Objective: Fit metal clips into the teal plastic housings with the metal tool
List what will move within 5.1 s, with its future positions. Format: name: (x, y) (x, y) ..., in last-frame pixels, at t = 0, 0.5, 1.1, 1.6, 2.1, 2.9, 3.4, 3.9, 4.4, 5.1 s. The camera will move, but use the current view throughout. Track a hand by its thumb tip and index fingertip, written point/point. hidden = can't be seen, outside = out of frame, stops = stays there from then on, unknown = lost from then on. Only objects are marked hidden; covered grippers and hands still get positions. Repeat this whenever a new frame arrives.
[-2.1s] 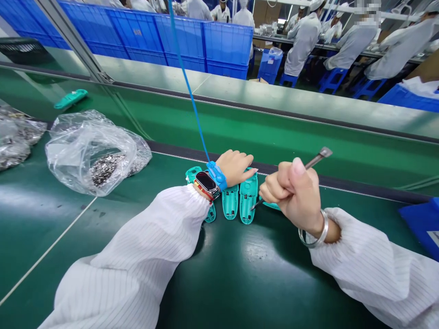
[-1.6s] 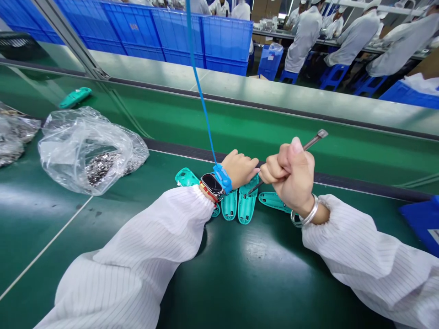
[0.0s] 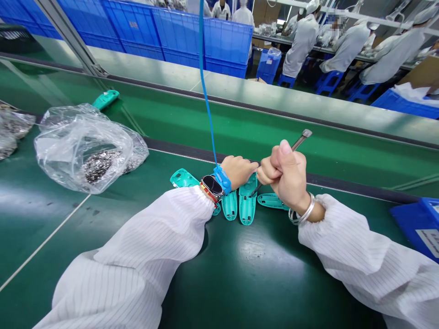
metal tool: (281, 164) (282, 167) (296, 192) (299, 191) (386, 177) (384, 186) (395, 184) (375, 183) (371, 189) (369, 183)
teal plastic housing: (248, 198) (246, 198) (257, 188) stops
teal plastic housing: (274, 201) (274, 201) (277, 197) (282, 204) (286, 205) (289, 209) (293, 210) (297, 210) (297, 210) (301, 211)
left hand: (255, 169)/(248, 171) (254, 170)/(248, 171) (274, 163)/(265, 166) (290, 174)/(293, 173) (313, 186)/(297, 180) (308, 187)/(295, 181) (310, 186)/(297, 181) (311, 186)/(297, 184) (309, 190)/(301, 185) (308, 189)/(288, 190)
right hand: (284, 146)/(282, 172) (295, 144)/(291, 175) (302, 204)/(286, 194) (305, 191)/(287, 193) (376, 180)/(361, 181) (413, 166)/(375, 196) (421, 161)/(382, 196) (405, 164)/(366, 194) (376, 176)/(354, 203) (392, 165)/(356, 193)

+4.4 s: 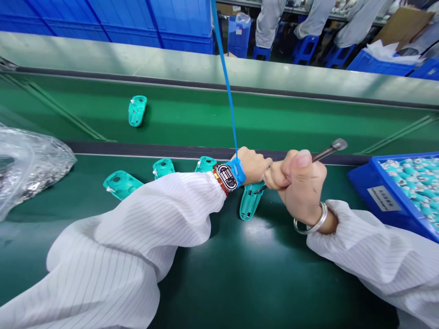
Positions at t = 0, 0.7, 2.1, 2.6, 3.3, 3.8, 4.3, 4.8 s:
metal tool: (302, 166) (299, 160) (201, 95) (199, 107) (250, 114) (297, 189) outside (405, 200)
teal plastic housing: (137, 111) (137, 111) (137, 111) (193, 113) (259, 126) (320, 222) (356, 240) (327, 224)
left hand: (270, 172)/(264, 168) (270, 171)/(253, 175) (259, 168)/(256, 159) (164, 159)/(167, 162) (192, 163)/(183, 150) (221, 173)/(209, 155) (309, 175)/(295, 162) (314, 182)/(294, 173)
right hand: (300, 153)/(292, 184) (311, 137)/(295, 172) (198, 103)/(206, 105) (193, 119)/(202, 117) (244, 133)/(256, 129) (290, 204)/(298, 197) outside/(435, 198) outside/(388, 211)

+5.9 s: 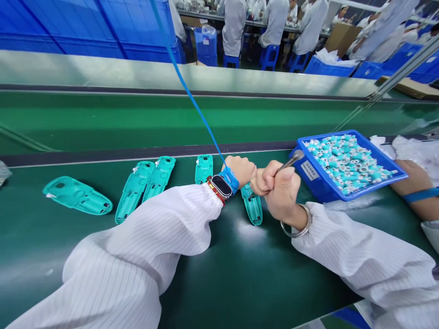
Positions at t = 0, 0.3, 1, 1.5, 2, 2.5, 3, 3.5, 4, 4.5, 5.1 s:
metal tool: (278, 171) (292, 167) (288, 172) (252, 170) (220, 157) (213, 163) (281, 187) (327, 209) (343, 214) (320, 222) (150, 198)
teal plastic housing: (78, 196) (78, 196) (78, 196) (78, 196) (109, 201) (159, 201) (232, 214) (278, 227) (267, 222) (278, 238) hidden
teal plastic housing: (134, 191) (134, 191) (134, 191) (134, 191) (134, 191) (178, 192) (242, 212) (288, 229) (283, 231) (283, 231) hidden
teal plastic housing: (158, 179) (158, 179) (158, 179) (158, 179) (158, 179) (186, 187) (252, 210) (294, 230) (297, 236) (297, 236) hidden
teal plastic housing: (204, 171) (204, 171) (204, 171) (204, 171) (204, 171) (194, 189) (267, 214) (310, 234) (318, 237) (353, 282) hidden
teal plastic housing: (252, 201) (252, 199) (252, 198) (249, 196) (216, 181) (215, 189) (279, 221) (326, 244) (336, 244) hidden hidden
left hand: (254, 170)/(247, 176) (254, 168)/(246, 173) (255, 171)/(248, 175) (210, 153)/(204, 154) (105, 175)/(97, 166) (173, 171)/(176, 164) (245, 190)/(248, 179) (289, 205)/(286, 190) (260, 196)/(269, 185) (196, 231)/(210, 224) (52, 147)/(50, 138)
right hand: (293, 166)/(273, 187) (315, 157)/(287, 180) (295, 175)/(276, 192) (243, 177)/(249, 163) (217, 163)/(219, 153) (196, 177)/(209, 155) (272, 197)/(270, 177) (315, 213)/(312, 198) (329, 216)/(328, 203) (320, 233)/(293, 223) (125, 194)/(126, 198)

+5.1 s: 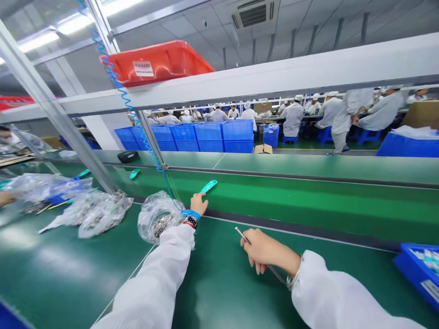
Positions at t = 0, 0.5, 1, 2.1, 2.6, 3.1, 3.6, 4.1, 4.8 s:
metal tool: (259, 254) (266, 249) (286, 222) (290, 229) (190, 229) (168, 228) (165, 233) (167, 231) hidden
teal plastic housing: (209, 187) (214, 188) (254, 205) (296, 257) hidden hidden hidden hidden hidden
large clear bag of metal clips: (160, 218) (160, 218) (160, 218) (160, 218) (160, 218) (165, 225) (163, 225) (166, 226) (169, 227)
small clear bag of metal clips: (108, 213) (108, 213) (108, 213) (108, 213) (110, 216) (111, 218) (115, 216) (113, 217) (122, 222)
left hand: (206, 201)/(205, 196) (213, 194)/(208, 191) (247, 215)/(244, 207) (225, 263)/(223, 246) unknown
right hand: (248, 245)/(244, 248) (258, 243)/(255, 246) (275, 206)/(274, 210) (290, 236)/(285, 231) (188, 230)/(188, 237) (160, 237)/(168, 226) (160, 236)/(161, 232) (165, 233)/(166, 233) (173, 230)/(173, 230)

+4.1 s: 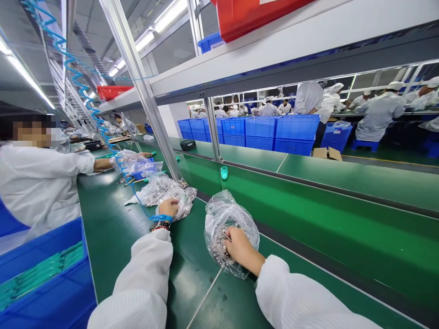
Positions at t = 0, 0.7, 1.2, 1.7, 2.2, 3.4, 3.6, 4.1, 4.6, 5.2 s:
metal tool: (228, 238) hidden hidden (371, 301) outside outside hidden hidden outside outside
large clear bag of metal clips: (230, 233) (233, 236) (288, 265) (331, 282) (338, 287) (389, 327) outside outside outside outside
small clear bag of metal clips: (176, 200) (183, 207) (224, 249) (269, 276) (265, 271) (265, 271) (265, 271) (265, 271) (265, 271) (341, 295)
left hand: (179, 203)/(177, 202) (188, 207)/(185, 207) (227, 256)/(231, 240) (263, 270)/(269, 260) outside outside outside outside outside/(289, 287) outside/(377, 294)
right hand: (227, 240)/(227, 239) (237, 240)/(234, 237) (311, 285)/(306, 276) (365, 316)/(370, 323) outside outside unknown

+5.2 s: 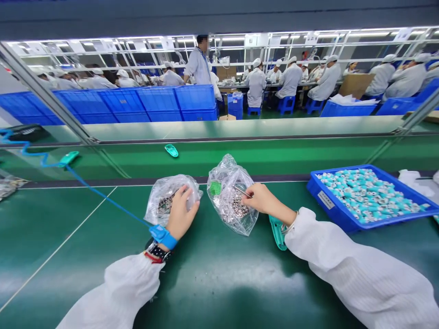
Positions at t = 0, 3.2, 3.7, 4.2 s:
metal tool: (244, 193) hidden hidden (342, 157)
teal plastic housing: (171, 151) (171, 151) (213, 145) (232, 142)
small clear bag of metal clips: (173, 200) (199, 179) stops
left hand: (197, 202)/(193, 190) (275, 157)/(276, 159) unknown

